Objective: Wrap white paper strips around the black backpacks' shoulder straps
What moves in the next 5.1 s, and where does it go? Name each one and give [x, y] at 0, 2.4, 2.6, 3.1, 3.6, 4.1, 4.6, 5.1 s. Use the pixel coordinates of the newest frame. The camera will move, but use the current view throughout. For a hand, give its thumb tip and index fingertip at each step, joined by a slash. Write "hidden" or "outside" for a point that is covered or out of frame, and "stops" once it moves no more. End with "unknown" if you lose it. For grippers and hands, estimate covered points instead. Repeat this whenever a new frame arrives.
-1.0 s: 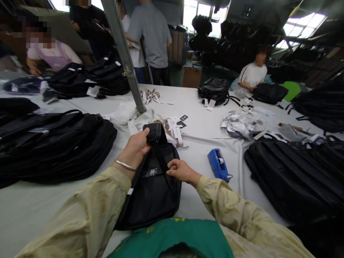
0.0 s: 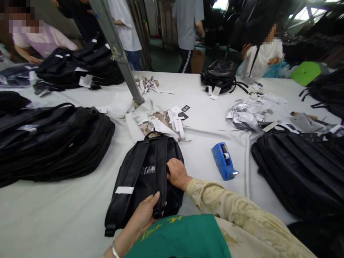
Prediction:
black backpack: [145, 179] [133, 169] [127, 174] [129, 175] [128, 176] [124, 177] [125, 179] [127, 177]
white paper strip: hidden [174, 152] [171, 179] [151, 190] [155, 194] [148, 188] [144, 189] [142, 181]
left hand: [161, 193]/[161, 198] [144, 180]/[146, 183] [145, 183]/[147, 183] [141, 185]/[143, 183] [138, 187]/[139, 185] [137, 187]/[138, 187] [139, 189]/[139, 188] [139, 188]/[140, 188]
right hand: [167, 171]/[167, 166] [173, 142]/[176, 143] [165, 172]/[169, 171] [152, 189]/[152, 190] [146, 192]/[148, 192] [145, 189]/[147, 188] [140, 171]/[137, 167] [139, 187]/[139, 187]

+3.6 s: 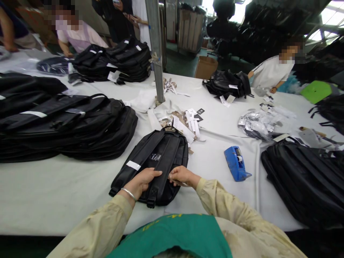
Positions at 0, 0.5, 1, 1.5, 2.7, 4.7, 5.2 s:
white paper strip: [176, 182] [170, 176] [168, 176] [168, 168] [165, 174] hidden hidden
right hand: [169, 179]/[170, 180] [167, 177]/[168, 176] [164, 161]/[162, 157] [166, 173]/[166, 173] [159, 171]/[161, 171] [240, 164]/[242, 168] [249, 176]/[250, 178]

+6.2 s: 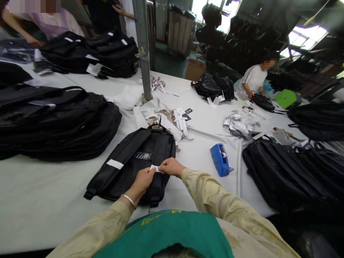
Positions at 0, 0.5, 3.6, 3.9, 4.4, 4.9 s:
black backpack: [137, 163] [137, 163] [138, 164] [139, 165] [143, 162] [145, 162]
left hand: [156, 169]/[157, 173] [156, 167]/[157, 173] [121, 199]/[121, 201] [114, 195]/[116, 197] [128, 194]/[127, 199] [123, 184]/[120, 178]
right hand: [159, 169]/[161, 173] [157, 170]/[162, 172] [220, 180]/[216, 181] [187, 179]/[187, 184] [167, 179]/[166, 183] [166, 186]/[161, 190]

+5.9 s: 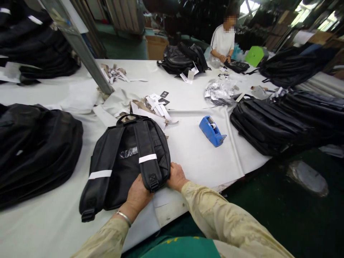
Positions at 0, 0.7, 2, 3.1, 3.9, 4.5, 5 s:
black backpack: [128, 161] [128, 161] [138, 160] [135, 160] [131, 166] [135, 166] [133, 164]
right hand: [165, 176]/[166, 171] [171, 173]/[171, 176] [167, 174]/[162, 174] [167, 181]/[161, 178] [168, 173]/[170, 166] [166, 178]/[169, 175] unknown

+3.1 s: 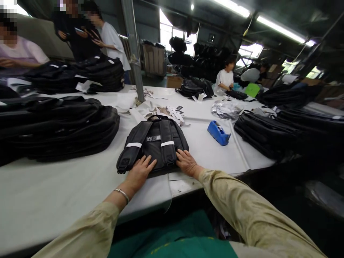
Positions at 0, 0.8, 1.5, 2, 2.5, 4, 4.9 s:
black backpack: [154, 145] [151, 147] [154, 148] [153, 144] [152, 140] [151, 138] [152, 149]
left hand: [145, 167]/[156, 161] [139, 176]/[154, 164] [138, 158]/[128, 158] unknown
right hand: [179, 162]/[175, 160] [180, 157]/[182, 150] [178, 162]/[180, 162] unknown

